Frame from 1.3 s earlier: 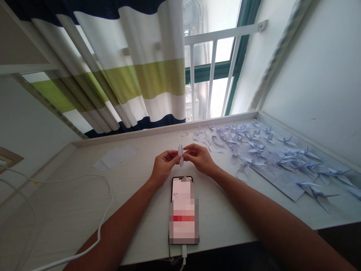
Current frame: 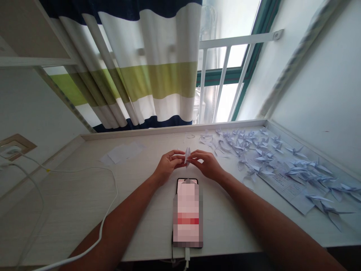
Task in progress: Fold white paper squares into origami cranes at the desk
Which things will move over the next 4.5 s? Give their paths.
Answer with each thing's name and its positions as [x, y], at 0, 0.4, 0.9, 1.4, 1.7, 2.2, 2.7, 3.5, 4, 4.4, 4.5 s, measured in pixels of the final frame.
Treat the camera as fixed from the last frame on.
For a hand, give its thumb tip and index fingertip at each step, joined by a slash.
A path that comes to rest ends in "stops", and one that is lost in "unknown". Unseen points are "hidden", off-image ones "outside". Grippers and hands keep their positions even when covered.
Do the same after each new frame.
right hand: [188, 159]/[187, 161] [189, 155]/[189, 159] [187, 157]/[187, 158] [187, 156]/[188, 158] [188, 155]/[190, 156] [188, 155]/[193, 150] [189, 158]/[187, 159] [185, 158]/[188, 156] [186, 156]/[187, 155] [189, 154]/[187, 150] [190, 154]/[188, 148]

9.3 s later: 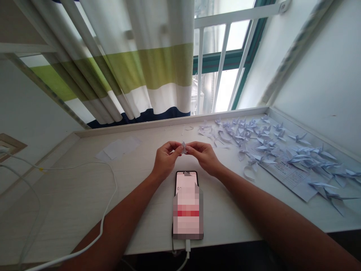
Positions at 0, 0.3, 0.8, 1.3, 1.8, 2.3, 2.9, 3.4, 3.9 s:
right hand: [186, 148]/[182, 147] [185, 148]/[185, 146] [187, 147]/[189, 145] [186, 147]/[186, 143] [185, 149]/[185, 146] [184, 155]/[181, 152] [185, 151]/[185, 152] [184, 147]/[188, 148] [185, 146]/[186, 142]

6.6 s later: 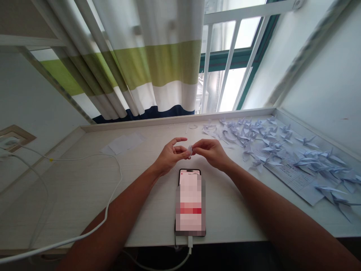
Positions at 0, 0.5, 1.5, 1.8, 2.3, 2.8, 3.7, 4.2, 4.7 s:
left hand: [193, 152]/[188, 140] [192, 150]/[187, 138] [191, 150]/[187, 139] [192, 153]/[189, 140] [193, 156]/[191, 142] [192, 153]/[189, 140] [191, 150]/[188, 140] [191, 148]/[188, 146] [192, 148]/[190, 147]

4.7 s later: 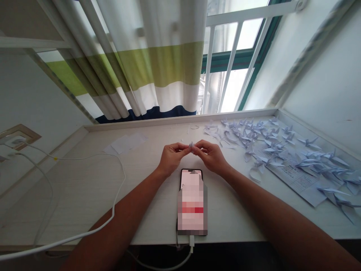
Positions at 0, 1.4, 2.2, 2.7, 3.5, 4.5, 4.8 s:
left hand: [194, 148]/[192, 147] [193, 148]/[190, 141] [192, 146]/[191, 146] [192, 148]/[192, 146] [195, 149]/[189, 144] [188, 142]/[189, 139] [189, 143]/[187, 140]
right hand: [192, 147]/[192, 151] [191, 149]/[189, 145] [192, 147]/[193, 146] [192, 148]/[194, 146] [193, 145]/[191, 140] [190, 150]/[187, 150] [190, 152]/[187, 153]

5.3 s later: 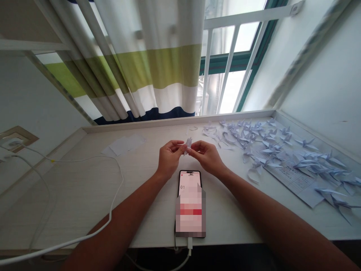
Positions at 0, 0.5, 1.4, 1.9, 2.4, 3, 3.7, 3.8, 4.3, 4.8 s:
partly folded white paper crane: [188, 145] [190, 144] [195, 151] [190, 144] [190, 150] [192, 152] [192, 145] stops
left hand: [189, 144]/[184, 142] [192, 149]/[187, 141] [195, 155]/[194, 151] [191, 148]/[187, 143] [187, 144]/[186, 141] [187, 147]/[188, 145] [186, 148]/[188, 143] [187, 149]/[187, 143] [188, 149]/[187, 148] [189, 149]/[190, 149]

